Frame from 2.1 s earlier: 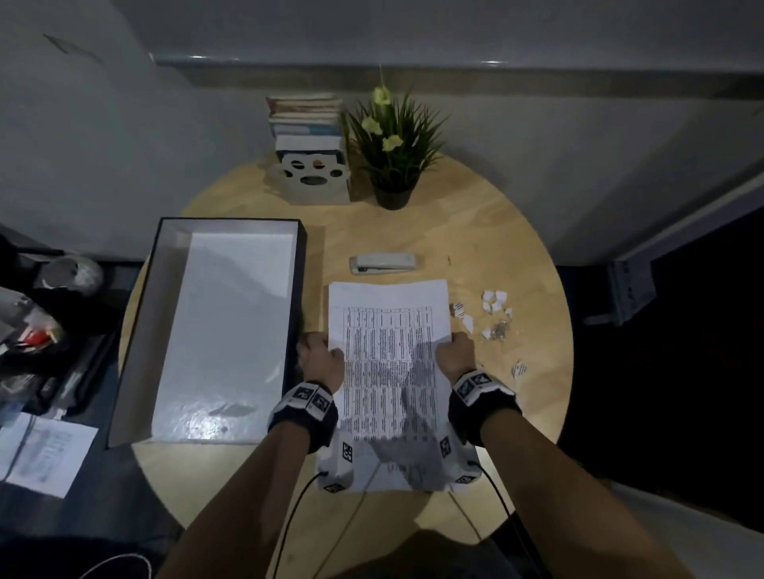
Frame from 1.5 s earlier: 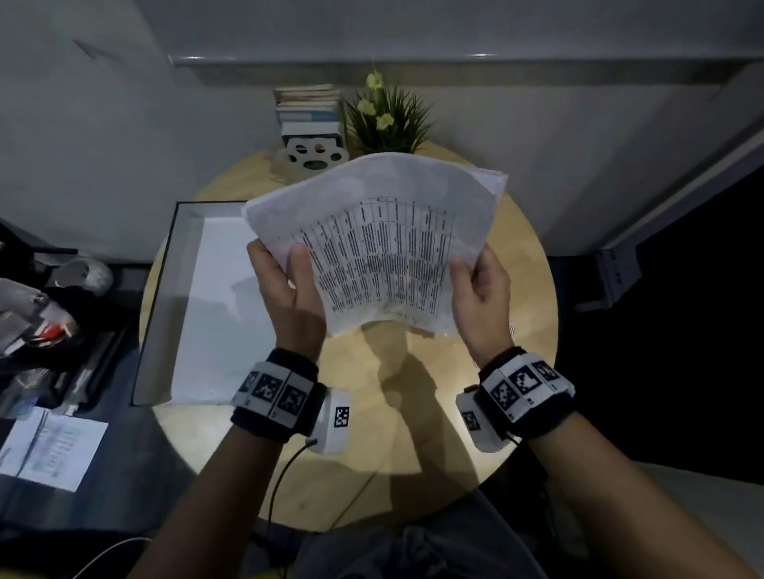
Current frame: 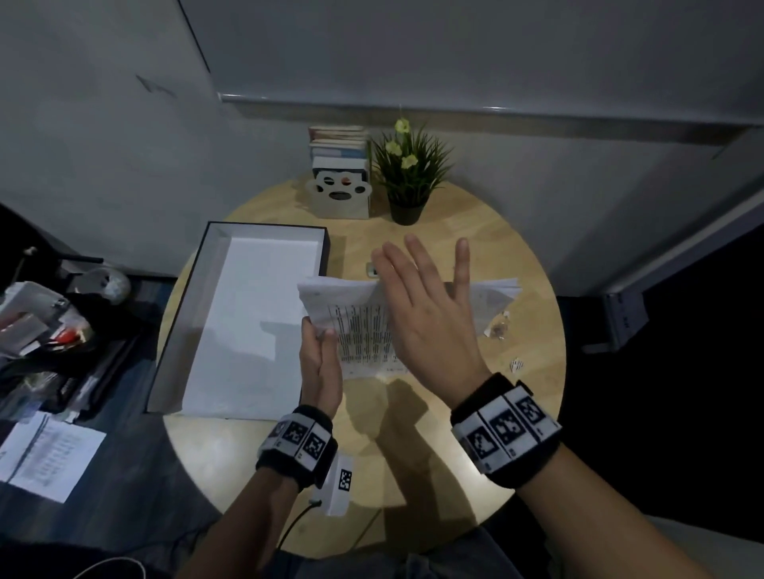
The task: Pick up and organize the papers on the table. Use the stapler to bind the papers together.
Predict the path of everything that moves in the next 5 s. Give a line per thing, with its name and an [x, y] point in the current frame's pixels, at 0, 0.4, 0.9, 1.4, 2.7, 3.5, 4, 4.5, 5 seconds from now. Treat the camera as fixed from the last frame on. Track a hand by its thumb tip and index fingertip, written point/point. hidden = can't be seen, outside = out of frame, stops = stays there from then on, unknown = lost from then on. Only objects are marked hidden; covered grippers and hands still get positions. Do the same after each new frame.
stack of printed papers: [376, 325] [392, 334] [406, 342] [404, 345] [346, 372] [351, 375] [351, 409] [344, 423] [342, 416]
grey stapler: [372, 270] [372, 270] [372, 270] [372, 270] [391, 262] [412, 280] [418, 351] [411, 360] [422, 358]
left hand: [332, 328]/[338, 317] [335, 331]/[340, 310] [375, 287]/[376, 275] [329, 298]/[347, 292] [308, 298]/[308, 319] [364, 300]/[366, 299] [383, 339]/[371, 343] [390, 350]/[375, 347] [387, 351]/[368, 360]
right hand: [403, 300]/[386, 256] [493, 297]/[469, 284] [485, 300]/[460, 288] [462, 296]/[455, 282] [409, 258]/[405, 249] [389, 301]/[408, 293] [402, 391]/[421, 335] [387, 389]/[431, 351] [395, 388]/[427, 345]

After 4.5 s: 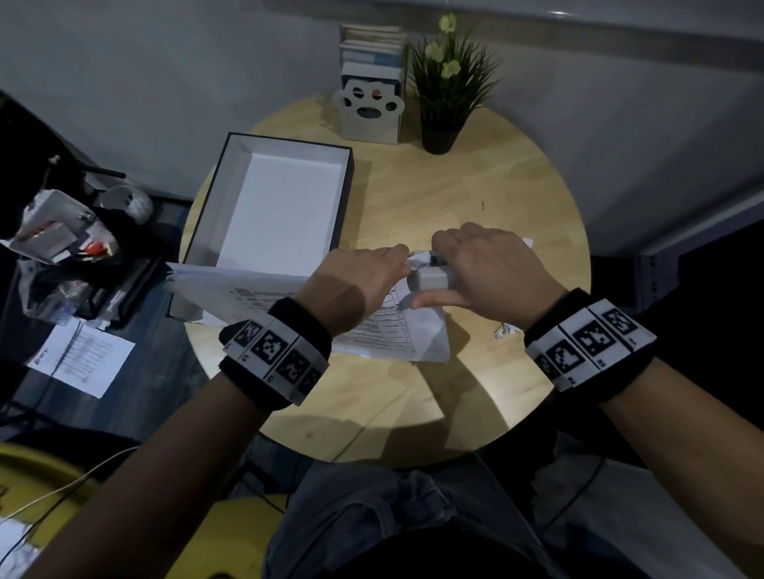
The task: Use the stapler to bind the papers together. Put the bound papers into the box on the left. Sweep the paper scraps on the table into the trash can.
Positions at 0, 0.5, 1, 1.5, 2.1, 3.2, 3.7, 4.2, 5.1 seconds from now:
stack of printed papers: [358, 334] [358, 325] [354, 329] [352, 327] [352, 315] [306, 238] hidden hidden hidden
grey stapler: [432, 277] [444, 276] [447, 278] [443, 281] [448, 260] [414, 203] stops
left hand: [411, 266]/[396, 264] [409, 266]/[388, 274] [413, 264]/[395, 271] [414, 262]/[397, 265] [400, 250]/[384, 258] [227, 163]/[241, 179] unknown
right hand: [405, 301]/[454, 273] [413, 302]/[449, 266] [419, 305]/[457, 269] [420, 291]/[460, 276] [421, 278]/[439, 253] [369, 248]/[363, 223] unknown

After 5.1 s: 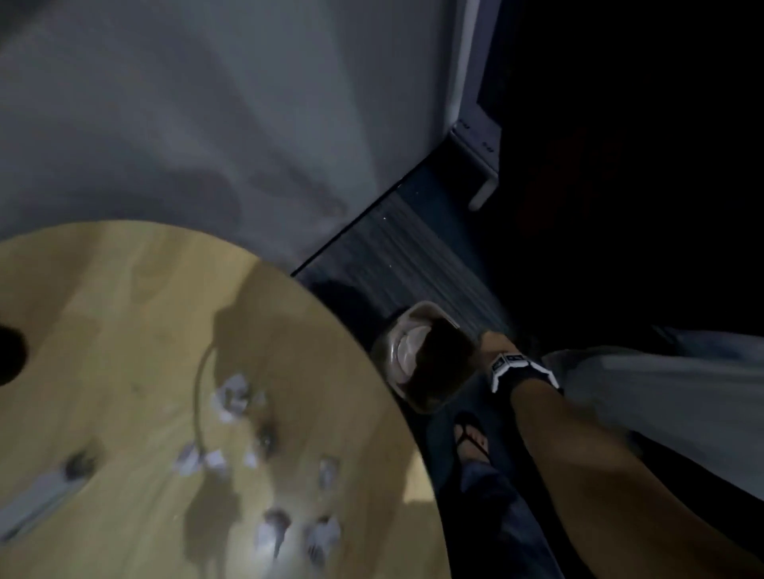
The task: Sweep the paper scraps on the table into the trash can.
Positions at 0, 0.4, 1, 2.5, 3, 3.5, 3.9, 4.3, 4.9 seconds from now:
small beige trash can: [426, 356] hidden hidden [497, 500] [499, 488] [475, 448] [470, 438] [457, 420] [455, 406]
white paper scraps: [230, 427] [230, 427] [230, 427] [230, 427] [230, 427] [230, 427] [218, 448] [197, 495] outside

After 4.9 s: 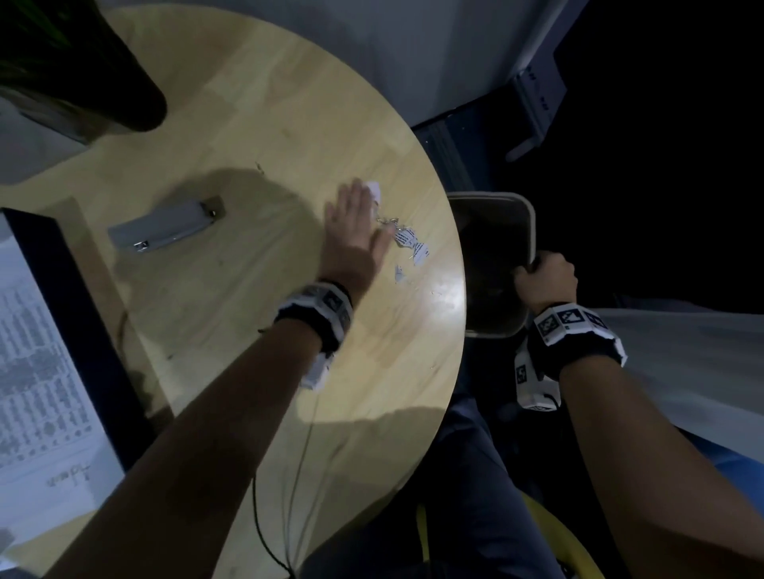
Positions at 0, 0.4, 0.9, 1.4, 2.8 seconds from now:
small beige trash can: [489, 264] [491, 260] [498, 260] [496, 266] [518, 311]
white paper scraps: [396, 233] [413, 225] [413, 225] [429, 252] hidden
left hand: [386, 223]/[362, 189] [346, 146]/[317, 129] [375, 213]/[347, 180] [392, 227]/[361, 201] [531, 336]/[517, 295]
right hand: [521, 268]/[526, 270] [523, 261]/[529, 265] [532, 261]/[537, 262] [527, 270]/[530, 270] [562, 326]/[563, 324]

